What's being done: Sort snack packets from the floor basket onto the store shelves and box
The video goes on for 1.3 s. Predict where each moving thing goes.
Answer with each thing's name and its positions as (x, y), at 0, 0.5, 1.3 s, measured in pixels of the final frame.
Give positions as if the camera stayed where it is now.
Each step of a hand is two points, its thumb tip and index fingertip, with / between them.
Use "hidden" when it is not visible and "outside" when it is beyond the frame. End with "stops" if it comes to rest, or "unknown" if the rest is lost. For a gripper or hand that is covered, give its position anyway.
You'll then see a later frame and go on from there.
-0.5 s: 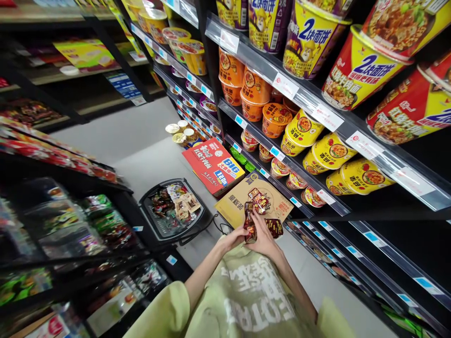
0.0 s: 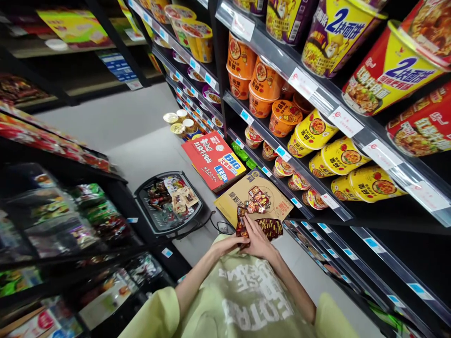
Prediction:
bunch of brown snack packets: (243, 226) (241, 245) (252, 230)
small red-brown snack packet: (263, 202) (260, 199) (271, 212)
left hand: (249, 242)/(252, 234) (235, 263)/(238, 236) (241, 233)/(256, 219)
right hand: (241, 253)/(244, 216) (256, 200)/(263, 194) (272, 212)/(273, 199)

